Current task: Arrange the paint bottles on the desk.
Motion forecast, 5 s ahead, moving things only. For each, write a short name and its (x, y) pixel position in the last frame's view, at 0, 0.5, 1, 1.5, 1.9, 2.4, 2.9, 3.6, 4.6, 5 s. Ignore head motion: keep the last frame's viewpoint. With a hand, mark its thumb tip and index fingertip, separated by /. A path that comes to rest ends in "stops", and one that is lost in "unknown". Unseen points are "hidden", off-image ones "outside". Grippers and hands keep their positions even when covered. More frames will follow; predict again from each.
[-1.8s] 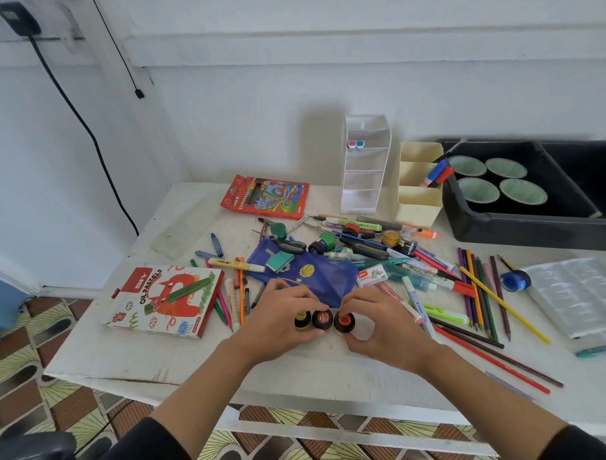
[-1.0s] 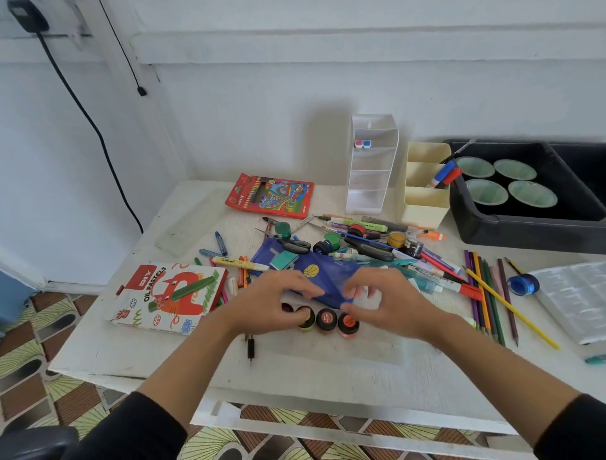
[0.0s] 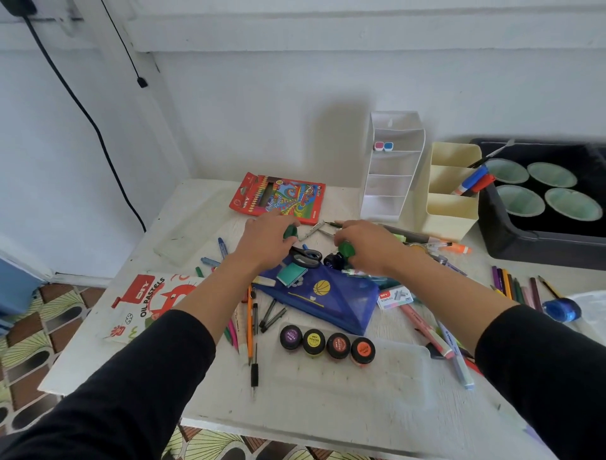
teal paint bottle: (290, 232) (310, 252) (380, 328) (402, 363) (400, 356) (394, 358) (393, 352) stops
green paint bottle: (347, 249) (369, 251) (418, 300) (429, 354) (423, 359) (417, 358) (417, 353) stops
dark blue paint bottle: (334, 261) (334, 261) (334, 261) (334, 261) (334, 261) (334, 261) (334, 261) (334, 261) (329, 247) (306, 296)
red paint bottle: (373, 242) (373, 242) (373, 242) (373, 242) (373, 242) (373, 242) (373, 242) (373, 242) (379, 234) (359, 295)
left hand: (295, 234)/(298, 221) (305, 250)/(315, 241) (387, 344)/(378, 314) (397, 374)/(405, 351) (396, 370)/(399, 348) (390, 371)/(395, 342) (391, 360)/(398, 334) (319, 257)/(341, 243) (330, 247)/(339, 231) (308, 298)/(316, 282)
right hand: (354, 257)/(337, 244) (371, 262)/(366, 244) (404, 308)/(405, 276) (413, 371)/(424, 347) (414, 376)/(411, 349) (406, 371)/(410, 356) (406, 364)/(405, 348) (403, 248)/(391, 244) (389, 243)/(378, 226) (354, 310)/(356, 287)

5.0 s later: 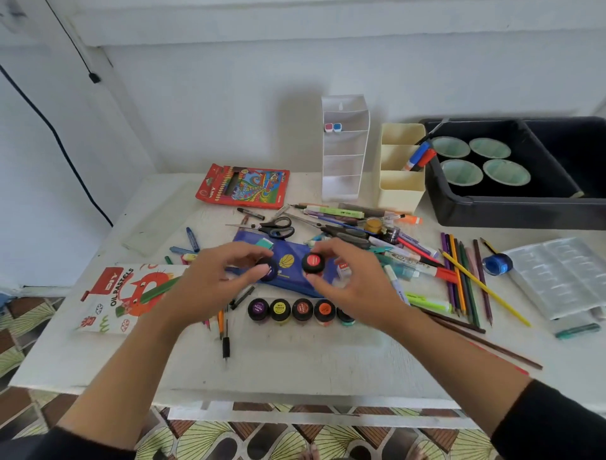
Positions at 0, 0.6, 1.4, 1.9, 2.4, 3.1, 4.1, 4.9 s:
dark blue paint bottle: (266, 268) (253, 332) (253, 332) (251, 336) (252, 332) (252, 333) (253, 331) hidden
red paint bottle: (313, 263) (281, 327) (279, 331) (278, 331) (277, 330) (280, 329) (280, 329) hidden
left hand: (267, 268)/(274, 254) (258, 333)/(263, 313) (269, 340)/(267, 317) (262, 341)/(269, 319) (261, 339)/(262, 320) (263, 338)/(267, 316) (268, 324)/(275, 319) (387, 302)/(391, 286)
right hand: (310, 277)/(310, 255) (281, 341)/(278, 316) (274, 345)/(275, 334) (276, 342)/(274, 332) (276, 341)/(275, 333) (277, 341)/(277, 331) (274, 330)/(277, 319) (411, 276)/(409, 272)

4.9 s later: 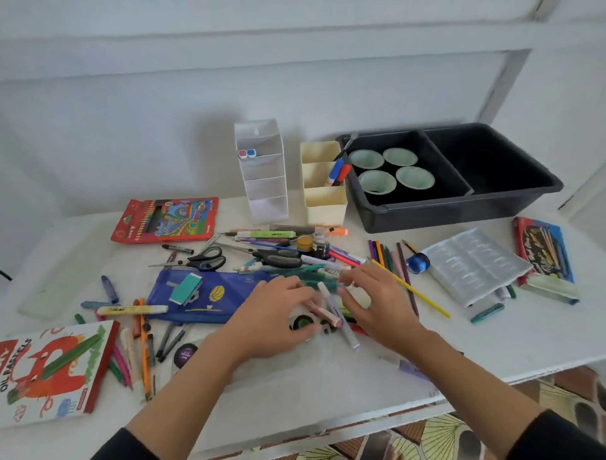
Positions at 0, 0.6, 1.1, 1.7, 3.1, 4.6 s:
dark brown paint bottle with black label: (321, 250) (324, 250) (327, 249) (310, 239) (235, 365) (233, 361)
bright blue paint bottle: (418, 263) (419, 258) (401, 253) (356, 257) (267, 359) (256, 356)
left hand: (320, 320)/(324, 302) (325, 247)/(338, 238) (326, 248)/(341, 243) (315, 244)/(317, 223) (237, 378)/(238, 356) (232, 362)/(242, 343)
right hand: (341, 289)/(339, 286) (411, 272)/(406, 259) (395, 262)/(394, 245) (344, 265)/(345, 249) (263, 373)/(255, 358) (247, 356)/(249, 349)

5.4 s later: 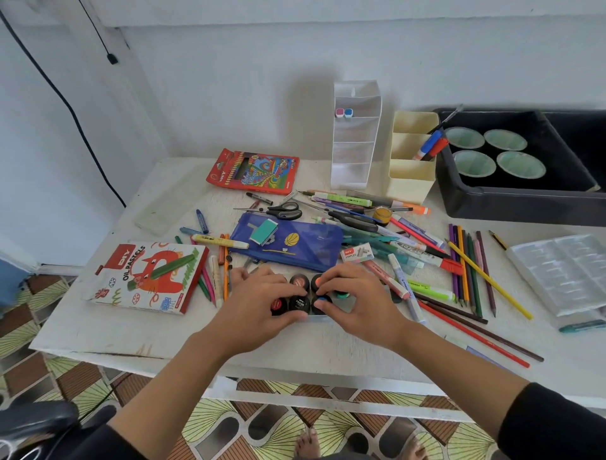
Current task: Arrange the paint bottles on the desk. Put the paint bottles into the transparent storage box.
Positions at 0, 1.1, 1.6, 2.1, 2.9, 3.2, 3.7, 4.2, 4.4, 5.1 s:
yellow ochre paint bottle: (382, 215) (382, 215) (382, 215) (382, 215) (384, 215) (385, 215) (391, 212) (350, 281) (338, 293) (343, 303)
blue mesh pencil pouch: (286, 242) (297, 244) (298, 195) (275, 153) (252, 200) stops
left hand: (310, 312)/(307, 291) (291, 262)/(302, 233) (279, 204)/(287, 200) (240, 153)/(250, 142) (297, 205)/(297, 197) (358, 235)/(363, 218) (357, 233)/(364, 225) (325, 281)/(333, 270) (322, 286)/(333, 267) (321, 285)/(331, 265)
right hand: (316, 302)/(316, 293) (337, 256)/(322, 223) (341, 227)/(335, 213) (325, 226)/(323, 219) (370, 216)/(361, 209) (395, 223)/(379, 207) (390, 218)/(390, 207) (354, 288)/(344, 270) (342, 305)/(334, 291) (336, 308)/(348, 307)

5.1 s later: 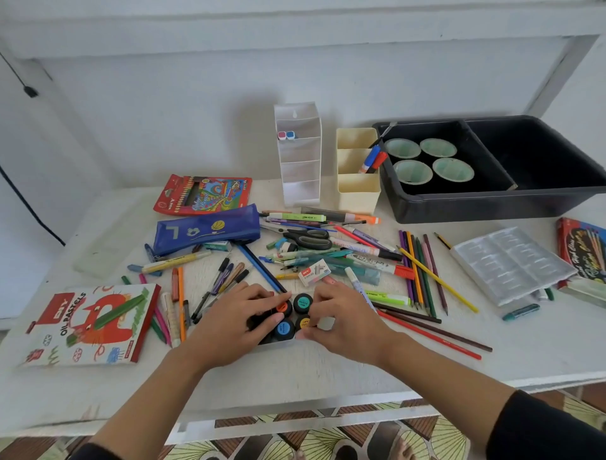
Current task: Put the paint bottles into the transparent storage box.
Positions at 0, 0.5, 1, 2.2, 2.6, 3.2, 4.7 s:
blue mesh pencil pouch: (206, 230) (206, 230) (206, 230) (194, 218) (182, 211) (187, 199) (236, 241)
left hand: (280, 310)/(290, 287) (279, 309)/(284, 290) (257, 282)/(267, 275) (160, 203)/(170, 205) (135, 197)/(150, 195) (141, 222)/(167, 179) (223, 248)/(238, 207)
right hand: (297, 332)/(310, 329) (292, 334)/(305, 324) (284, 289)/(290, 293) (235, 208)/(226, 208) (229, 208)/(211, 198) (234, 182)/(213, 176) (280, 251)/(280, 246)

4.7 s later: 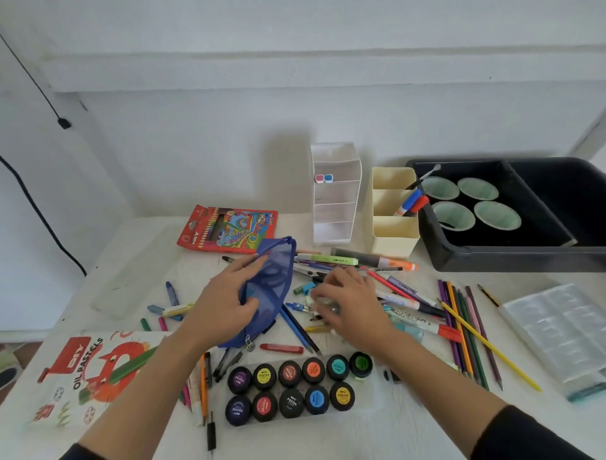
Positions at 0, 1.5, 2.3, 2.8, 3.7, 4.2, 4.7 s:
blue mesh pencil pouch: (265, 289) (270, 287) (261, 284) (256, 281) (254, 287) (250, 279) (216, 251)
light blue pen-like tool: hidden (323, 311) (270, 264) (251, 277) (251, 286) (248, 287) (212, 257)
small blue and silver pen: (297, 307) (297, 307) (297, 307) (297, 307) (298, 236) (258, 240) (221, 244)
left hand: (251, 297)/(269, 253) (255, 290)/(271, 248) (252, 288)/(263, 239) (242, 289)/(251, 241) (244, 295)/(255, 248) (233, 280)/(244, 236) (203, 253)/(210, 212)
right hand: (312, 303)/(312, 296) (322, 309)/(319, 300) (278, 251)/(284, 245) (300, 270)/(299, 275) (296, 241)/(295, 245) (290, 247)/(286, 252) (307, 304)/(306, 283)

